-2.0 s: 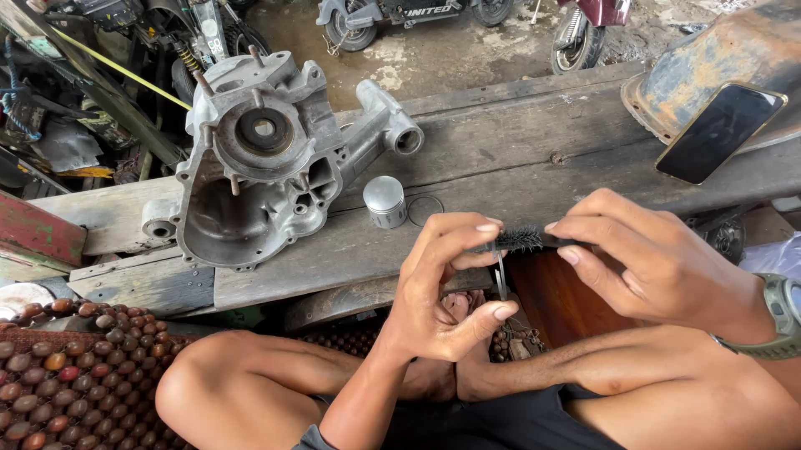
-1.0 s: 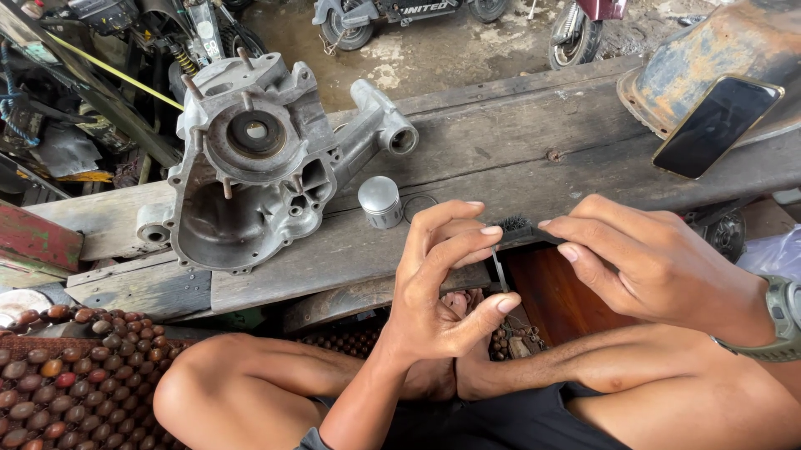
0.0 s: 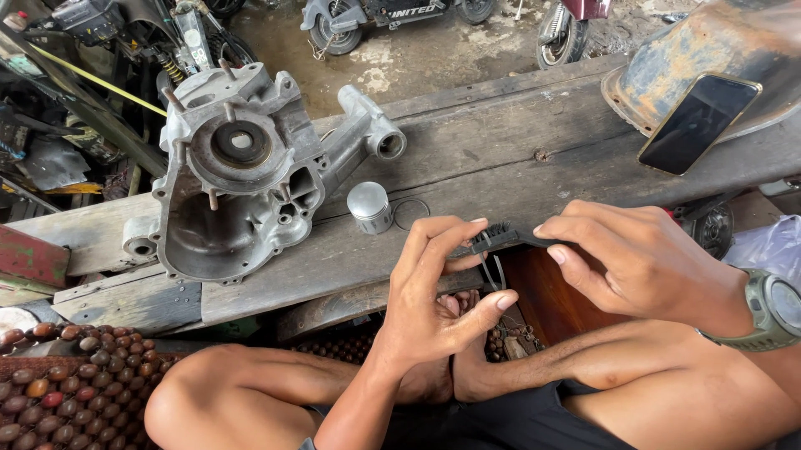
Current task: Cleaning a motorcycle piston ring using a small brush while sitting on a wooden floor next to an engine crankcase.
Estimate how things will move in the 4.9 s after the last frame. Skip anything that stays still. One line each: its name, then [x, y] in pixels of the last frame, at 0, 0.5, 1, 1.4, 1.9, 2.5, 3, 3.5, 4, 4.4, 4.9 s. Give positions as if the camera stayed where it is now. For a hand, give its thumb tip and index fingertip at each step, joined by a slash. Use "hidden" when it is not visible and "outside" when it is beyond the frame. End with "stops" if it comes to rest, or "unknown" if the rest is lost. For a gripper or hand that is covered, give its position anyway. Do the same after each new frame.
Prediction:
thin metal piston ring: [492, 261] [492, 264] [497, 266] [507, 270] [523, 287] [514, 284] [495, 275] [492, 270] [496, 266] [500, 267] [504, 272]
small dark cleaning brush: [536, 238] [534, 240] [534, 241] [546, 238] [562, 258] [560, 262] [541, 247] [524, 260] [532, 244] [529, 257] [529, 250]
left hand: [508, 297]/[484, 224] [510, 295]/[486, 227] [518, 299]/[489, 230] [524, 300]/[501, 236] [539, 317]/[523, 252] [540, 319]/[518, 249] [508, 309]/[493, 235] [515, 310]/[476, 237] [511, 306]/[484, 243] [517, 311]/[488, 247] [521, 313]/[492, 246]
right hand: [562, 252]/[547, 233] [555, 258]/[543, 235] [561, 256]/[545, 236] [561, 248]/[554, 229] [581, 264]/[573, 248] [572, 260]/[576, 252] [547, 240]/[552, 236] [545, 265]/[538, 253] [551, 245]/[539, 233] [551, 261]/[540, 248] [559, 256]/[539, 240]

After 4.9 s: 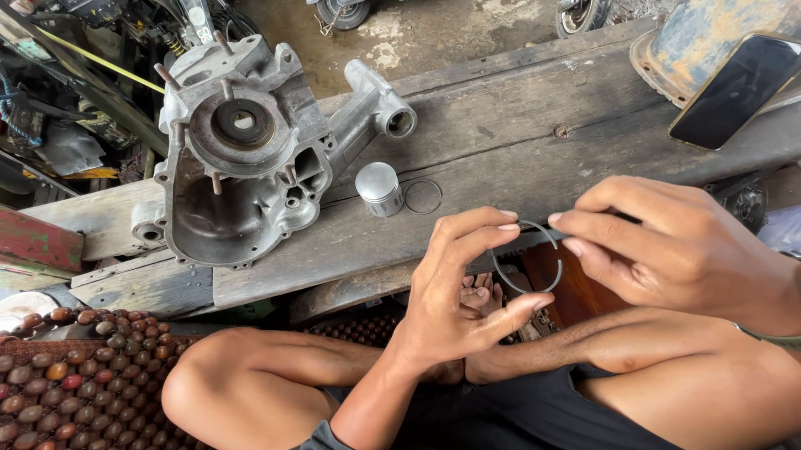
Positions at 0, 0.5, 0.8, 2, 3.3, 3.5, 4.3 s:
thin metal piston ring: [526, 257] [522, 252] [521, 250] [513, 245] [487, 208] [474, 208] [474, 208]
small dark cleaning brush: [552, 234] [547, 252] [550, 241] [546, 229] [592, 183] [590, 185] [585, 194]
left hand: [544, 301]/[512, 230] [542, 289]/[506, 227] [545, 289]/[504, 227] [544, 281]/[489, 210] [502, 223]/[474, 177] [502, 223]/[467, 181] [426, 213]/[419, 217]
right hand: [584, 239]/[563, 223] [581, 263]/[552, 247] [585, 253]/[553, 235] [576, 237]/[549, 218] [616, 193]/[601, 177] [613, 195]/[598, 180] [610, 201]/[593, 185]

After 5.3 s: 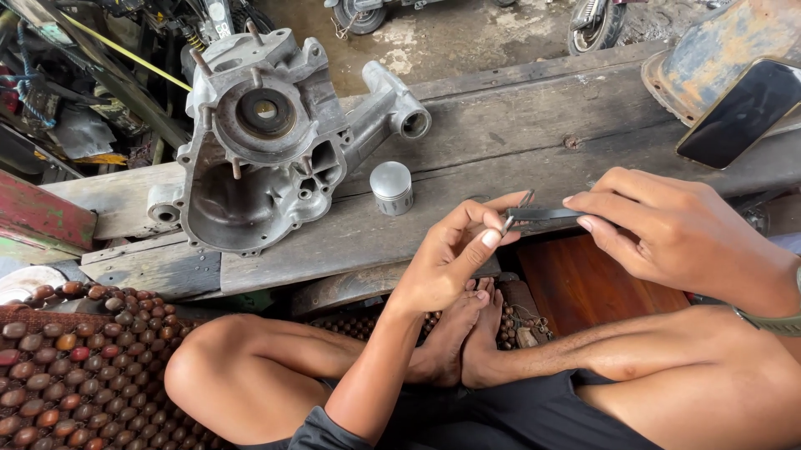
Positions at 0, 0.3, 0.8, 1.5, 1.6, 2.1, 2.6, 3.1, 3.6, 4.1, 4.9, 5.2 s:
thin metal piston ring: [516, 214] [522, 219] [520, 230] [507, 234] [507, 236] [507, 245] [502, 245] [505, 243] [509, 246] [514, 250] [507, 255] [504, 255]
small dark cleaning brush: [573, 212] [566, 223] [559, 237] [555, 239] [557, 231] [558, 242] [559, 240] [561, 230] [560, 237] [556, 244] [558, 233] [555, 234]
left hand: [499, 238]/[501, 237] [518, 253]/[511, 229] [527, 267]/[504, 217] [522, 269]/[498, 210] [521, 273]/[501, 212] [526, 275]/[522, 218] [520, 280]/[529, 231] [526, 283]/[527, 230] [531, 287]/[503, 216] [534, 292]/[502, 218] [532, 300]/[491, 224] [531, 300]/[491, 218]
right hand: [598, 223]/[576, 203] [592, 234]/[570, 214] [592, 250]/[562, 231] [588, 246]/[560, 228] [589, 236]/[563, 221] [590, 252]/[562, 234] [593, 252]/[565, 231] [596, 240]/[567, 221] [591, 248]/[564, 230] [589, 258]/[563, 238] [591, 240]/[566, 225] [591, 243]/[562, 226]

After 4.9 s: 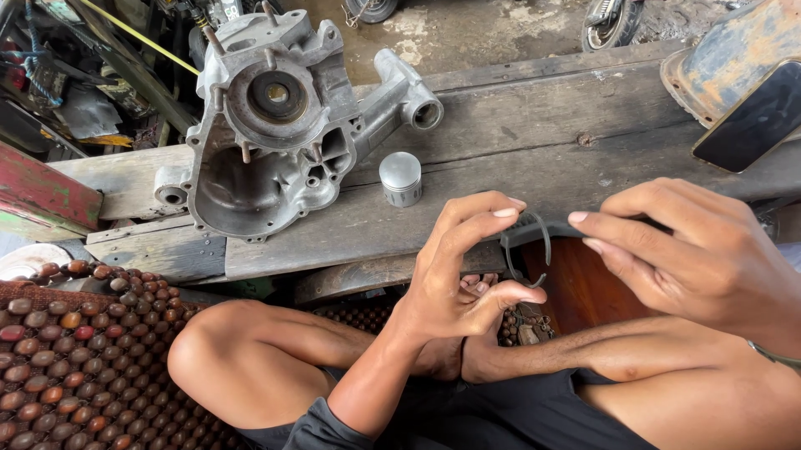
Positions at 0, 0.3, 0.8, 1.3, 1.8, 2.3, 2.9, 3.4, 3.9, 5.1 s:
thin metal piston ring: [527, 249] [525, 248] [526, 250] [524, 253] [525, 257] [526, 259] [526, 259] [525, 260] stops
left hand: [544, 296]/[509, 217] [543, 297]/[508, 211] [550, 301]/[513, 204] [551, 304]/[523, 219] [552, 306]/[517, 221] [552, 309]/[516, 217] [552, 310]/[517, 219] [552, 313]/[517, 220] [552, 314]/[514, 221] [550, 316]/[522, 227]
right hand: [606, 239]/[582, 222] [606, 242]/[578, 223] [604, 251]/[575, 234] [608, 240]/[580, 223] [607, 257]/[578, 241] [612, 241]/[586, 228] [611, 239]/[585, 229] [612, 243]/[587, 230] [612, 240]/[591, 227] [612, 244]/[595, 228]

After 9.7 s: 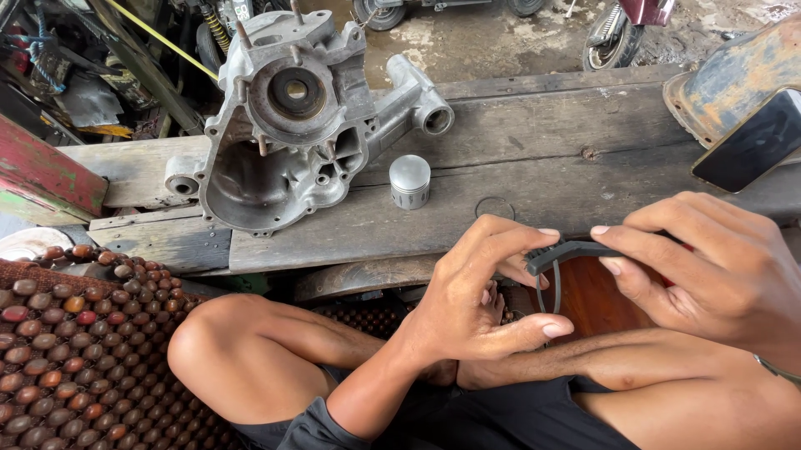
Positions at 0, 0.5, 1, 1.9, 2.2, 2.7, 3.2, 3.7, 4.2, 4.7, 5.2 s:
small dark cleaning brush: [597, 247] [599, 247] [601, 244] [603, 242] [599, 244] [607, 241] [604, 234] [608, 227] [613, 230] [609, 235] [609, 237]
left hand: [563, 328]/[547, 236] [565, 329]/[550, 237] [566, 328]/[549, 236] [561, 326]/[547, 233] [562, 325]/[545, 232] [561, 323]/[547, 232] [560, 310]/[548, 229] stops
right hand: [614, 260]/[609, 237] [615, 257]/[611, 236] [626, 253]/[617, 232] [622, 251]/[616, 233] [620, 255]/[614, 236] [627, 247]/[621, 228] [625, 242]/[615, 226] [633, 236]/[619, 218] [637, 236]/[628, 224] [632, 241]/[619, 227] [629, 241]/[619, 231]

